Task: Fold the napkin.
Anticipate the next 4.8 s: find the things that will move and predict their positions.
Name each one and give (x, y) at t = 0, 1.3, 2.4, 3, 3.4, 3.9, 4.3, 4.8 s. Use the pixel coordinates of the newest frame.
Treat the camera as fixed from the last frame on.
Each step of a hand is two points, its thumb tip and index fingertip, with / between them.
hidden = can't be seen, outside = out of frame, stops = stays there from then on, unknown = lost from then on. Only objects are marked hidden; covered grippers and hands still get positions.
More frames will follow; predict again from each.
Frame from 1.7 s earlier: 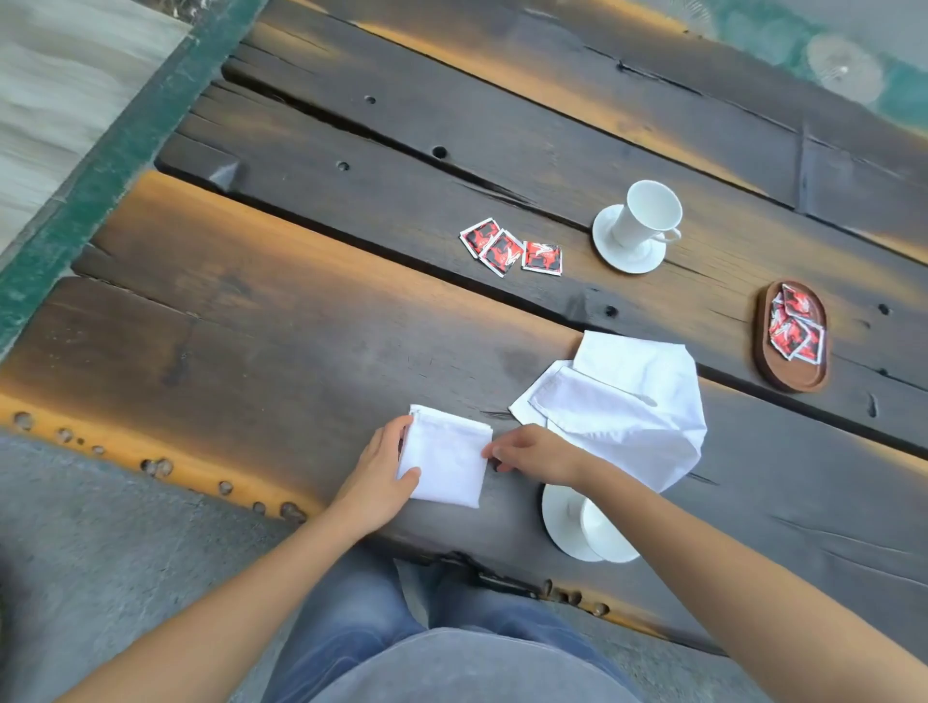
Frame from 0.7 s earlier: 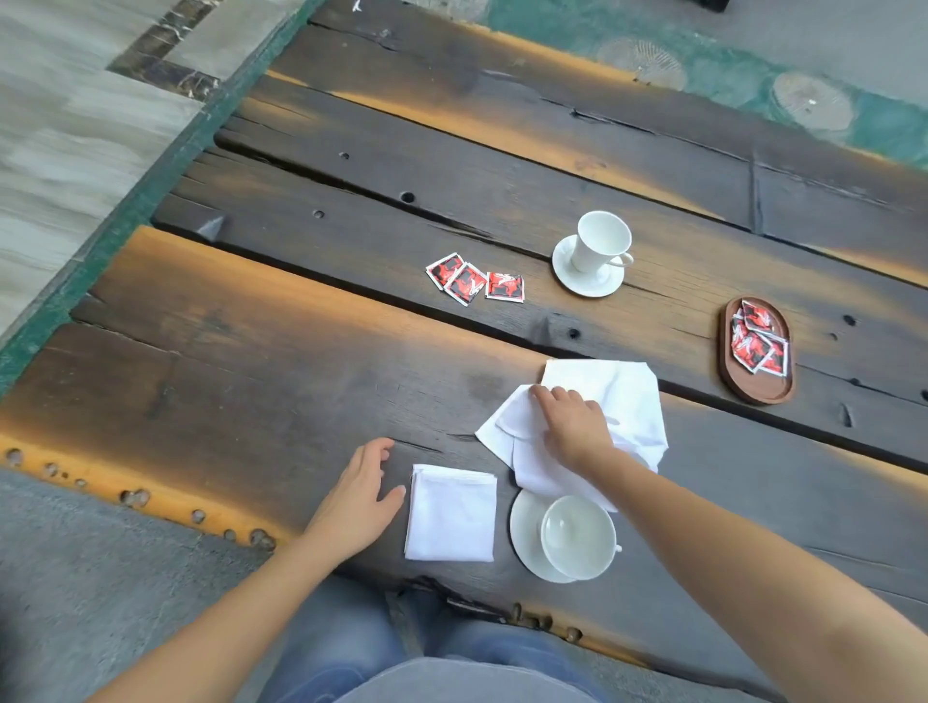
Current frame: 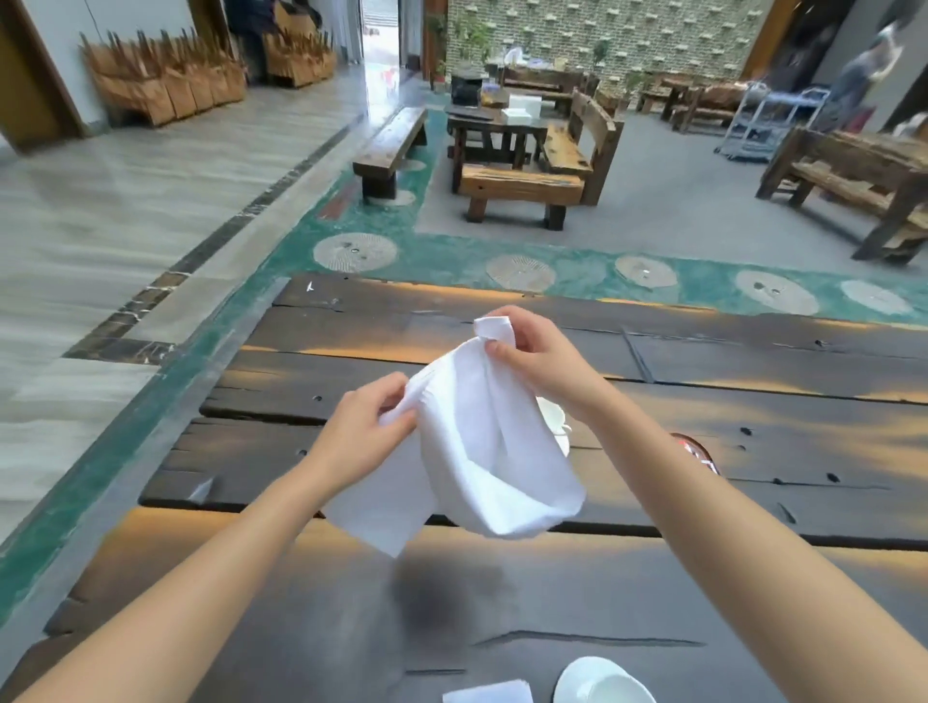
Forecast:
white cloth napkin: (471, 442) (366, 366) (355, 368) (354, 444) (387, 570) (387, 562) (383, 526) (385, 517)
left hand: (420, 406)/(398, 420) (377, 294)/(350, 257) (226, 314)/(227, 313) (204, 472)/(226, 480) (224, 688)/(238, 689) (230, 622)/(244, 625) (243, 514)/(244, 510) (264, 499)/(263, 500)
right hand: (489, 344)/(480, 340) (356, 218)/(343, 205) (494, 219)/(483, 220) (530, 385)/(524, 392) (556, 561)/(543, 568) (543, 527)/(532, 531) (519, 453)/(504, 455) (504, 449)/(489, 450)

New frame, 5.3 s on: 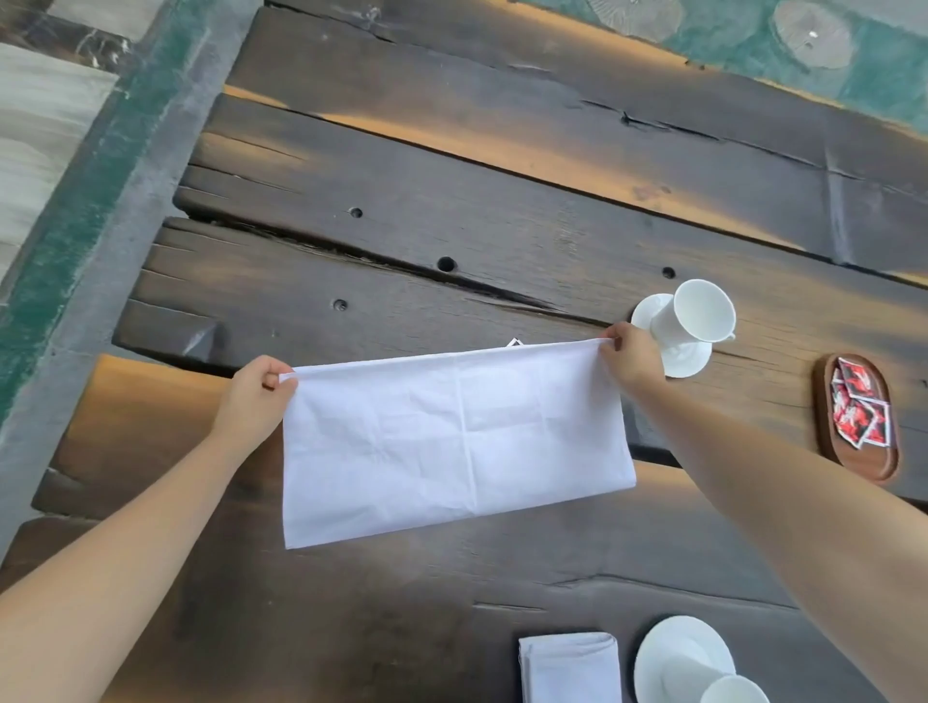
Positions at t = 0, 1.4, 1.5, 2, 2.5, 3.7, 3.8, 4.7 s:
white cloth napkin: (458, 439) (454, 437) (449, 433) (466, 425) (468, 425) (487, 415) (447, 392) (436, 642)
left hand: (290, 380)/(293, 379) (496, 359)/(508, 355) (548, 351)/(553, 340) (594, 347)/(584, 332) (597, 359)/(593, 353) (539, 225)/(532, 196) (459, 176)/(456, 110) outside
right hand: (615, 345)/(601, 343) (634, 446)/(634, 454) (623, 452)/(627, 464) (616, 459)/(615, 455) (616, 461)/(621, 463) (693, 373)/(686, 372) (686, 324)/(695, 344) (639, 651)/(689, 669)

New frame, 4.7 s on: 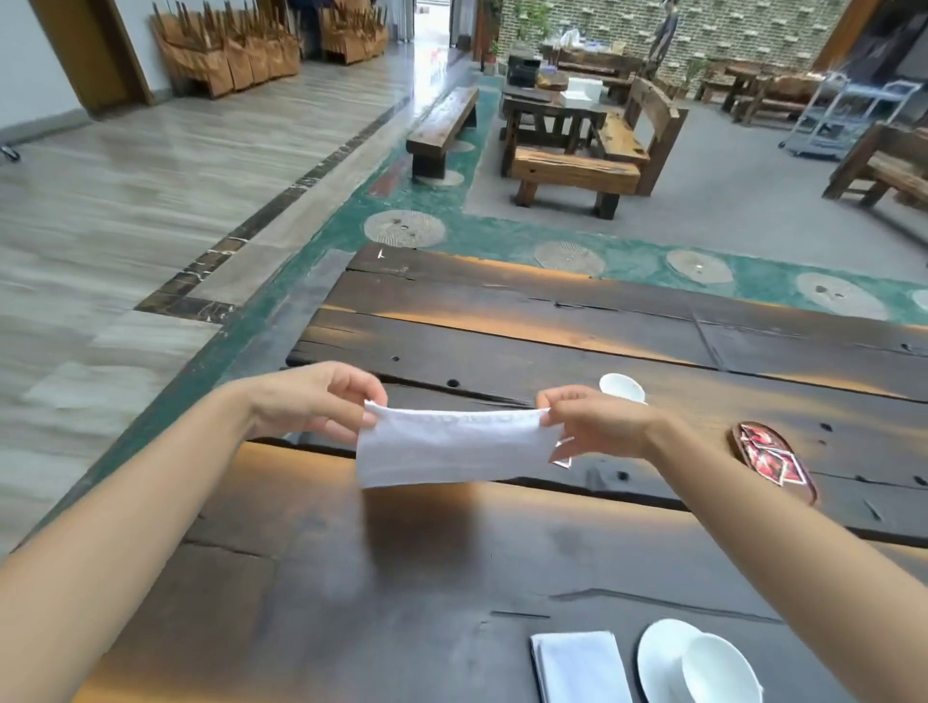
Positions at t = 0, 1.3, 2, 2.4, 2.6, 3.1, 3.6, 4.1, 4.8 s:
white cloth napkin: (455, 445) (437, 577) (439, 579) (439, 580) (439, 581) (437, 575) stops
left hand: (378, 428)/(379, 417) (361, 523)/(365, 520) (373, 517)/(373, 515) (422, 629)/(414, 549) (407, 639)/(402, 543) (428, 687)/(427, 579) (436, 633)/(427, 565) (402, 661)/(417, 540) (378, 702)/(378, 652)
right hand: (541, 429)/(557, 422) (481, 499)/(476, 501) (488, 523)/(484, 516) (457, 612)/(432, 531) (473, 621)/(446, 527) (481, 665)/(451, 555) (470, 619)/(465, 549) (505, 636)/(478, 536) (515, 649)/(505, 615)

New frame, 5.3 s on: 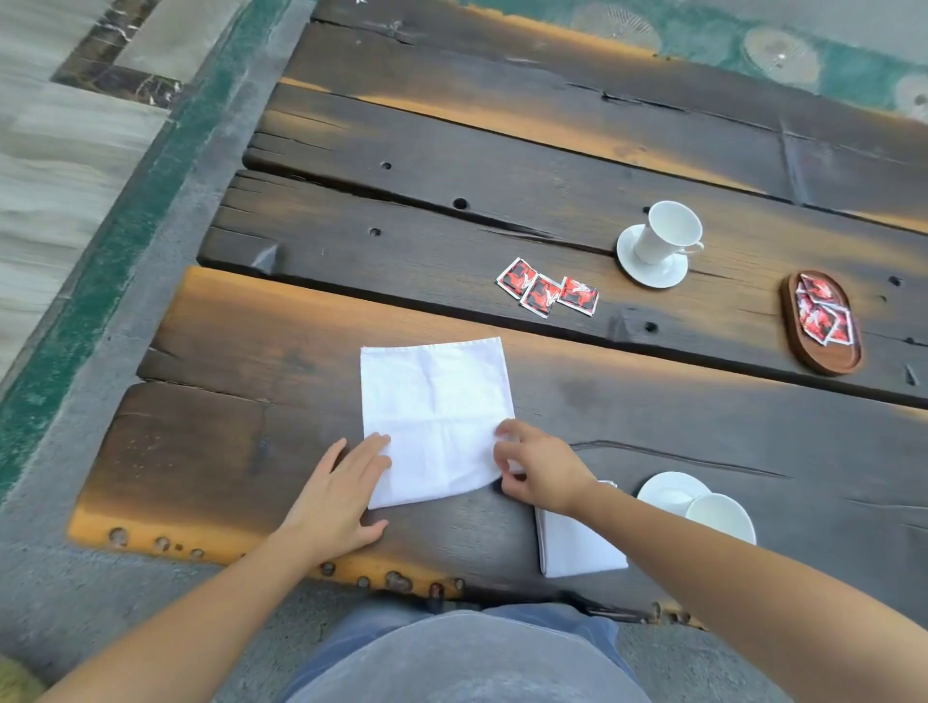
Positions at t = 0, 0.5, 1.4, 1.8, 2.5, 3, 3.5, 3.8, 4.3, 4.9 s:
white cloth napkin: (435, 420) (439, 403) (434, 425) (430, 428) (427, 434) (426, 437) (426, 440) (428, 446) (436, 467) (453, 432)
left hand: (379, 535)/(376, 483) (358, 440)/(375, 417) (360, 455)/(358, 464) (353, 449)/(349, 459) (349, 447)/(345, 457) (368, 457)/(347, 412) (392, 471)/(376, 406) (393, 448)/(375, 413) (422, 429)/(406, 417) (447, 398)/(438, 380)
right hand: (510, 476)/(512, 472) (499, 458)/(510, 438) (516, 435)/(519, 442) (502, 423)/(516, 426) (498, 423)/(511, 423) (482, 432)/(484, 392) (485, 463)/(471, 416) (515, 409)/(524, 405) (474, 425)/(486, 420) (480, 397)/(471, 380)

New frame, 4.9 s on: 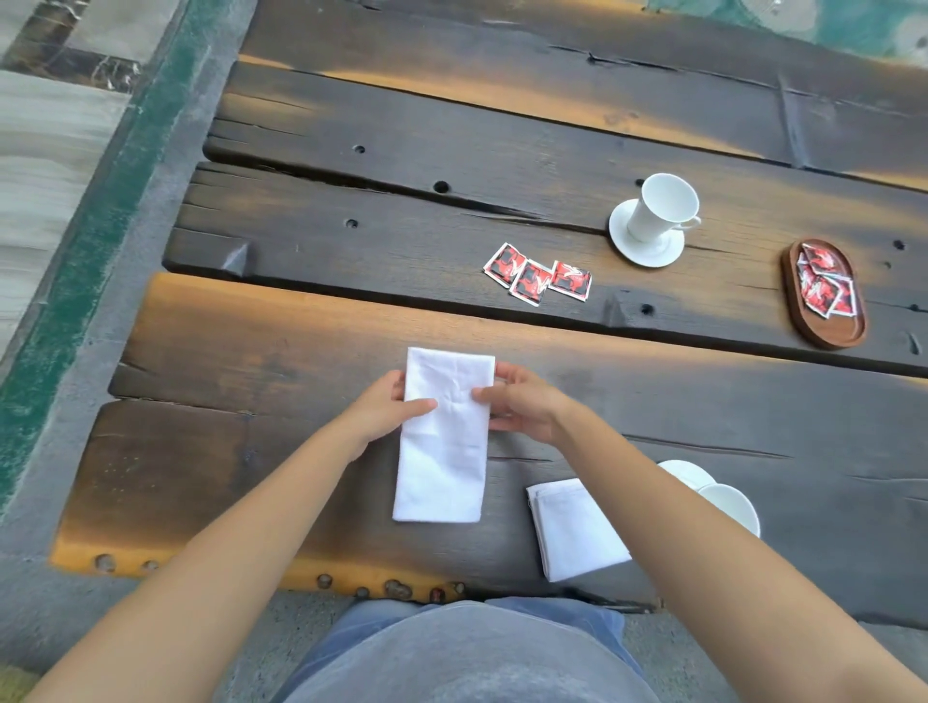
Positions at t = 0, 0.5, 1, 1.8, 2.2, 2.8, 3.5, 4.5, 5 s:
white cloth napkin: (445, 435) (427, 387) (426, 475) (422, 453) (422, 453) (422, 456) (419, 458) (616, 418) (743, 334)
left hand: (437, 401)/(427, 381) (381, 404)/(406, 396) (381, 522)/(404, 506) (394, 465)/(385, 480) (391, 470)/(385, 471) (409, 518)/(389, 435) (389, 479)/(356, 463) (596, 400)/(588, 395) (735, 312)/(721, 310)
right hand: (471, 397)/(462, 378) (467, 395)/(436, 371) (478, 494)/(447, 490) (462, 454)/(469, 463) (460, 440)/(467, 451) (454, 464)/(436, 419) (468, 435)/(471, 423) (650, 408)/(635, 403) (774, 333)/(760, 323)

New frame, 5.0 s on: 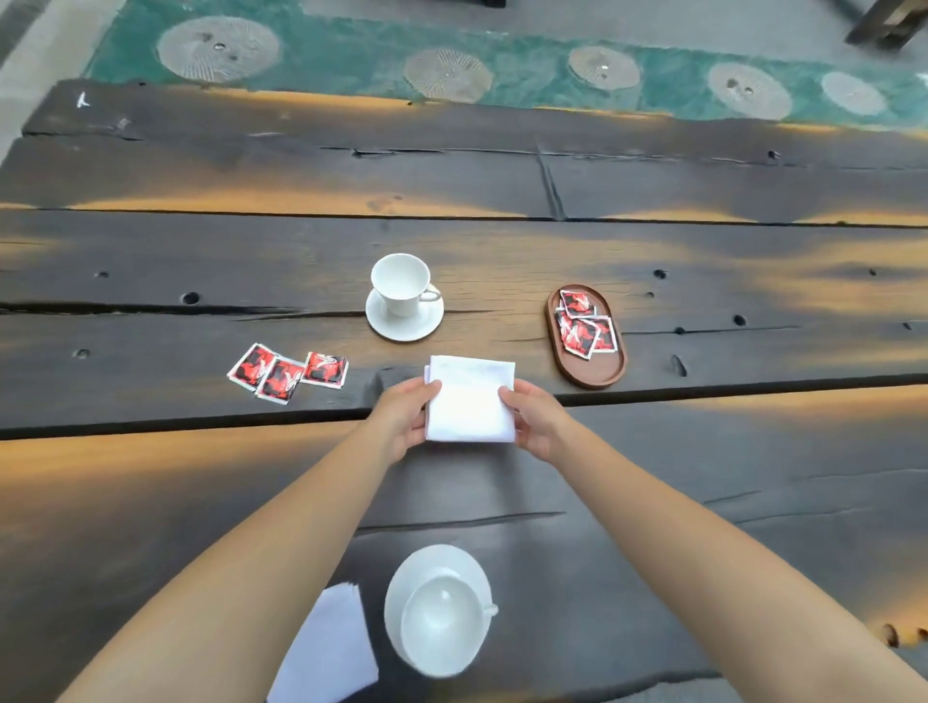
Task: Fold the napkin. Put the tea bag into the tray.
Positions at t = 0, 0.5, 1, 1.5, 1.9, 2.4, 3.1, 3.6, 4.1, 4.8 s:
white cloth napkin: (470, 400) (490, 320) stops
red and black tea bag: (325, 370) (325, 370) (325, 370) (325, 370) (325, 370) (325, 370) (318, 369) (336, 391) (254, 408) (209, 428)
left hand: (441, 385)/(445, 381) (462, 324)/(463, 320) (470, 336)/(465, 319) (476, 357)/(462, 322) (476, 372)/(459, 326) (339, 449)/(346, 452) (251, 396)/(253, 387) (266, 400)/(259, 382) (261, 396)/(275, 384) (211, 419)/(226, 408)
right hand: (499, 394)/(489, 385) (517, 314)/(510, 312) (513, 313)/(523, 293) (509, 338)/(513, 313) (504, 341)/(511, 312) (421, 437)/(414, 441) (333, 377)/(326, 350) (344, 389)/(349, 383) (267, 405)/(271, 396) (277, 387)/(299, 364)

